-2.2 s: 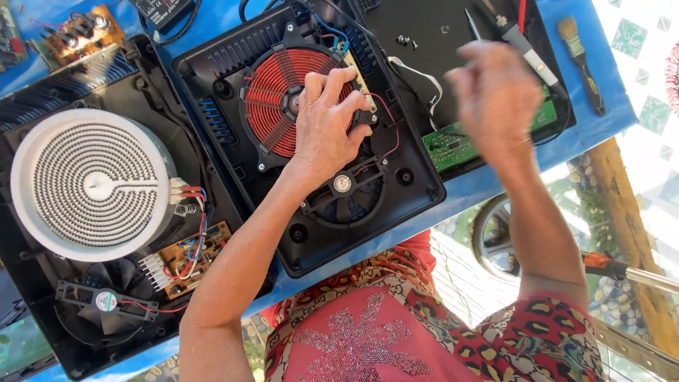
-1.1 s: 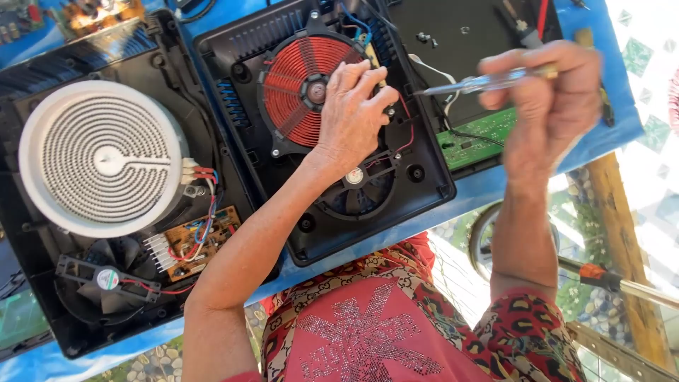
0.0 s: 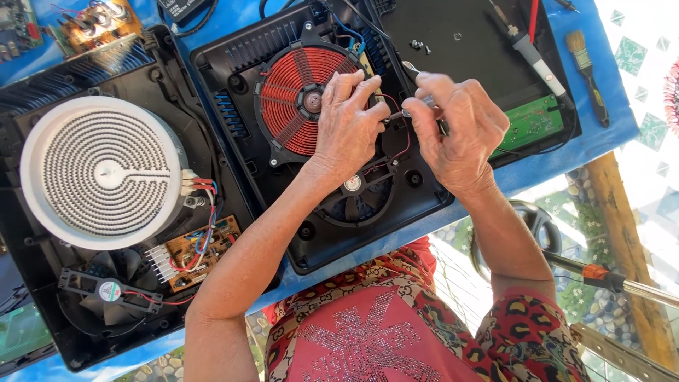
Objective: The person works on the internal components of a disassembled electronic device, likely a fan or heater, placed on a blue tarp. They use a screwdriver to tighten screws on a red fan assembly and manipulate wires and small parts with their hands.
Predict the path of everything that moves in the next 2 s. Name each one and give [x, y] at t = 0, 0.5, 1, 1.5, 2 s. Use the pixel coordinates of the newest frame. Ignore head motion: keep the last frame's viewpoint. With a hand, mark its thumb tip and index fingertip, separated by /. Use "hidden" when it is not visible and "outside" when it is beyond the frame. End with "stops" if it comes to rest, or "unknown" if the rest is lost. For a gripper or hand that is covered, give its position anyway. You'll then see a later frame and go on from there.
clear tester screwdriver with brass cap: [410, 112] [416, 102] [407, 105] [396, 102] [399, 98]
left hand: [381, 127]/[383, 114] [385, 120]/[391, 111] [387, 123]/[388, 111] [390, 113]/[387, 107] [398, 110]/[390, 100]
right hand: [409, 92]/[421, 84] [428, 94]/[428, 84] [410, 103]/[402, 86] [382, 107]/[381, 86] [384, 112]/[389, 84]

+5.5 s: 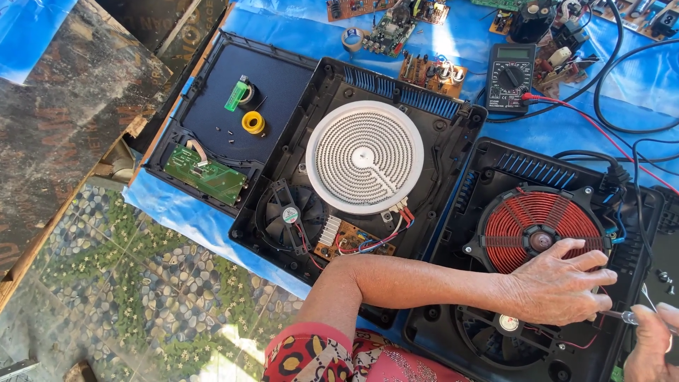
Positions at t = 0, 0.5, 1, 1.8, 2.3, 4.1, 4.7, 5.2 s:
clear tester screwdriver with brass cap: [634, 318] [633, 318] [638, 327] [631, 321] [618, 316] [617, 317] [632, 326] [627, 323]
left hand: [595, 314]/[598, 303] [594, 313]/[596, 303] [595, 313]/[597, 303] [591, 309]/[590, 300] [585, 309]/[590, 299] [586, 308]/[592, 300] [579, 313]/[584, 301] [584, 309]/[588, 300]
right hand: [642, 307]/[656, 311] [641, 311]/[651, 303] [650, 332]/[649, 309] [643, 323]/[638, 307] [621, 310]/[641, 311] [619, 318]/[627, 302] [644, 322]/[646, 322] [641, 322]/[626, 299]

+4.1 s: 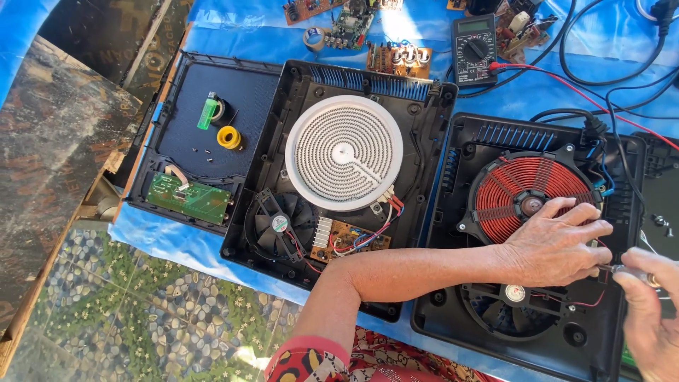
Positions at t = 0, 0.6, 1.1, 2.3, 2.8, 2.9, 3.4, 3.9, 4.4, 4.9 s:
clear tester screwdriver with brass cap: [626, 272] [642, 278] [637, 276] hidden hidden [642, 277] [644, 278] [642, 272] [644, 265] outside
left hand: [593, 268]/[598, 259] [588, 275]/[590, 261] [592, 270]/[594, 259] [589, 268]/[594, 257] [589, 268]/[593, 257] [589, 268]/[594, 258] [591, 268]/[592, 257] [579, 263]/[589, 256] [468, 298]/[491, 268] [446, 235]/[460, 223]
right hand: [628, 272]/[633, 255] [653, 272]/[655, 272] [651, 272]/[631, 253] unknown

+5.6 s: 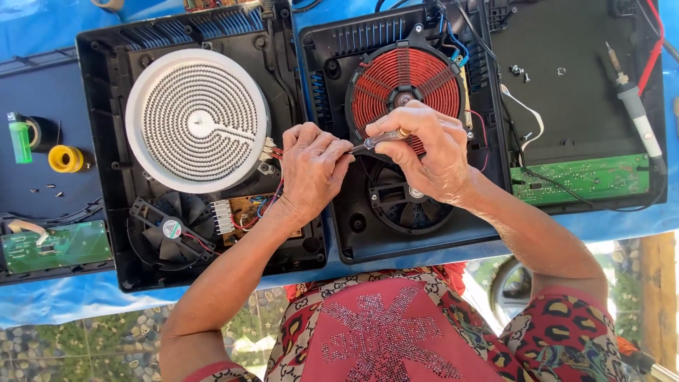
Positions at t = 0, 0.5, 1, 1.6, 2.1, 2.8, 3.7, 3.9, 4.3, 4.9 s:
clear tester screwdriver with brass cap: [378, 139] [374, 144] [380, 145] [383, 136] [383, 141] [363, 138] [350, 125] [347, 123] hidden hidden
right hand: [374, 142]/[381, 126] [370, 145]/[376, 130] [373, 148]/[381, 131] [381, 137]/[393, 121] [379, 142]/[392, 130] [358, 125]/[361, 121] [348, 137]/[330, 137] [325, 125]/[348, 119] [345, 129]/[336, 130] [350, 144]/[333, 149]

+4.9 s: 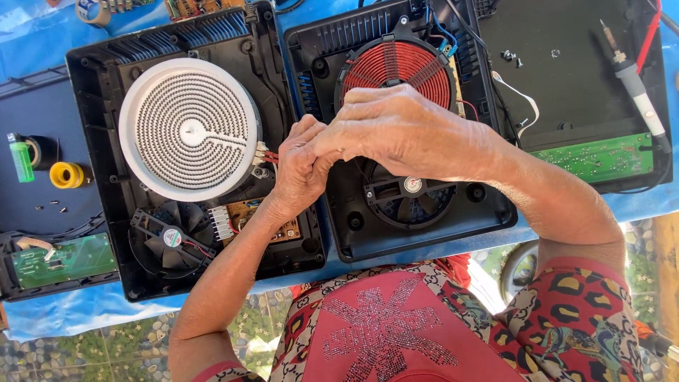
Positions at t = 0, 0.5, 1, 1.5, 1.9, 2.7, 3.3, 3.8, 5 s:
clear tester screwdriver with brass cap: hidden hidden [330, 145] [333, 135] [341, 130] [331, 133] [341, 131] [344, 140] [435, 52]
left hand: [341, 150]/[345, 144] [338, 153]/[339, 142] [341, 155]/[347, 134] [335, 150]/[347, 135] [350, 152]/[345, 145] [343, 139]/[352, 138] [346, 149]/[332, 165] [350, 151]/[342, 156] [354, 150]/[353, 138]
right hand: [335, 146]/[316, 152] [332, 156]/[308, 154] [323, 158]/[308, 136] [323, 141]/[323, 129] [319, 145]/[329, 125] [326, 142]/[315, 129] [326, 147]/[320, 125] [322, 158]/[331, 140] [445, 53]/[442, 37]

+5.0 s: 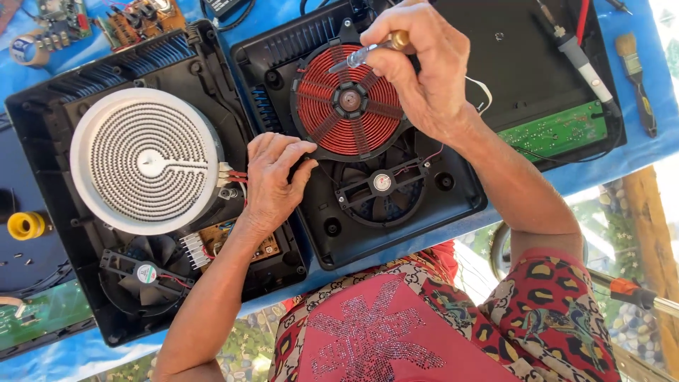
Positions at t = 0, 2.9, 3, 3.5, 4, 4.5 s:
clear tester screwdriver with brass cap: [367, 53] hidden [528, 22] [457, 39] [478, 28] [476, 31]
right hand: [375, 53]/[372, 36] [565, 12]/[553, 5] [516, 35]/[514, 7] [450, 50]/[444, 29] [467, 32]/[464, 23] [464, 33]/[463, 30]

